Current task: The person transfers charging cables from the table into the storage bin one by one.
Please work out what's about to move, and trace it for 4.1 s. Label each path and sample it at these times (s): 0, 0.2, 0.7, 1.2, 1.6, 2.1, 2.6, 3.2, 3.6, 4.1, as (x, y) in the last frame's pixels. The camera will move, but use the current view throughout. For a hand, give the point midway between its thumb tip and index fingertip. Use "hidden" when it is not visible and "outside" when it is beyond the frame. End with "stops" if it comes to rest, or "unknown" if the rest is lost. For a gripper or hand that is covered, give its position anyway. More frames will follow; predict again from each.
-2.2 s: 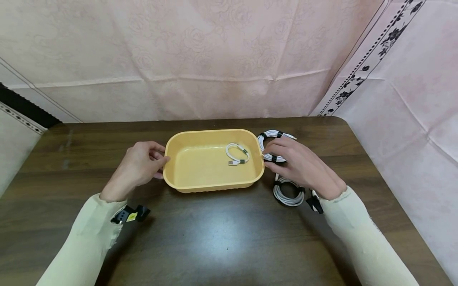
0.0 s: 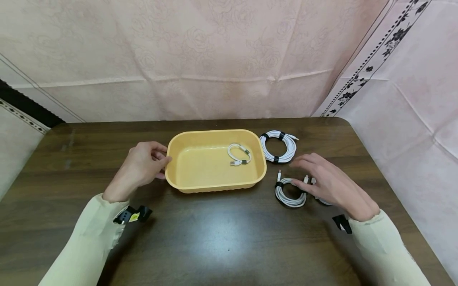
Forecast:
right hand: (289, 175) (291, 177) (300, 181) (304, 184) (307, 186) (313, 188) (317, 190) stops

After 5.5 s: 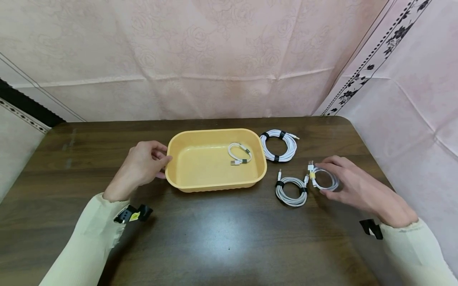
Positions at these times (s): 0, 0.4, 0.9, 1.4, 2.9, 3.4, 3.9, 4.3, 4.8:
small gray coiled cable with yellow tie: (323, 179) (323, 176) (320, 174) (317, 173) (307, 166) (301, 164) (297, 162) (294, 160) (291, 160)
right hand: (316, 178) (315, 175) (313, 173) (310, 172) (299, 166) (294, 164) (291, 161) (288, 160) (285, 158)

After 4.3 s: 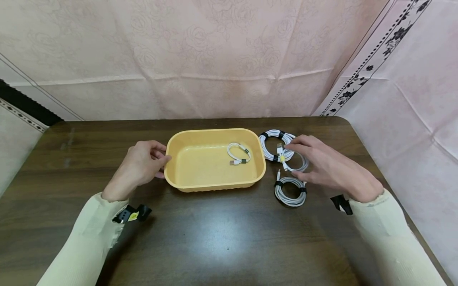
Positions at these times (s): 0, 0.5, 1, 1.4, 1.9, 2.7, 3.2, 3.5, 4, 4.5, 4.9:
small gray coiled cable with yellow tie: (293, 160) (290, 160) (288, 158) (285, 156) (280, 154) (273, 153) (269, 154) (266, 153) (260, 154) (255, 154) (251, 156)
right hand: (287, 160) (284, 159) (281, 157) (278, 156) (274, 154) (267, 153) (261, 154) (259, 154) (253, 154) (247, 156) (244, 159)

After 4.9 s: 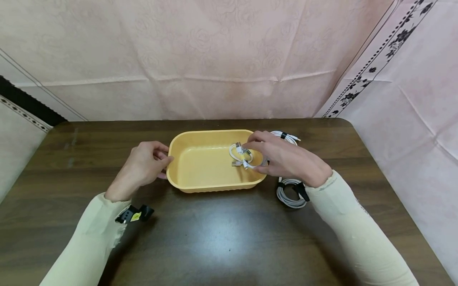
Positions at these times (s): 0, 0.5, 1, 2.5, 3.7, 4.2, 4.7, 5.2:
small gray coiled cable with yellow tie: (253, 157) (250, 159) (247, 162) (244, 169) (242, 172) stops
right hand: (246, 160) (244, 160) (241, 164) (242, 172) (241, 175) (245, 171) (242, 165) (245, 160)

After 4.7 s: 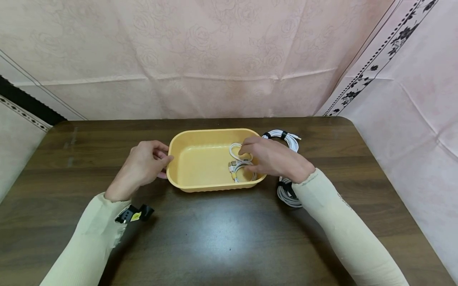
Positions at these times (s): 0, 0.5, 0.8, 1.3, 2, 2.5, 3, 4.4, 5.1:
right hand: (243, 164) (245, 159) (245, 158) (248, 155) (253, 148) (257, 144) (262, 144) (269, 156) (272, 161)

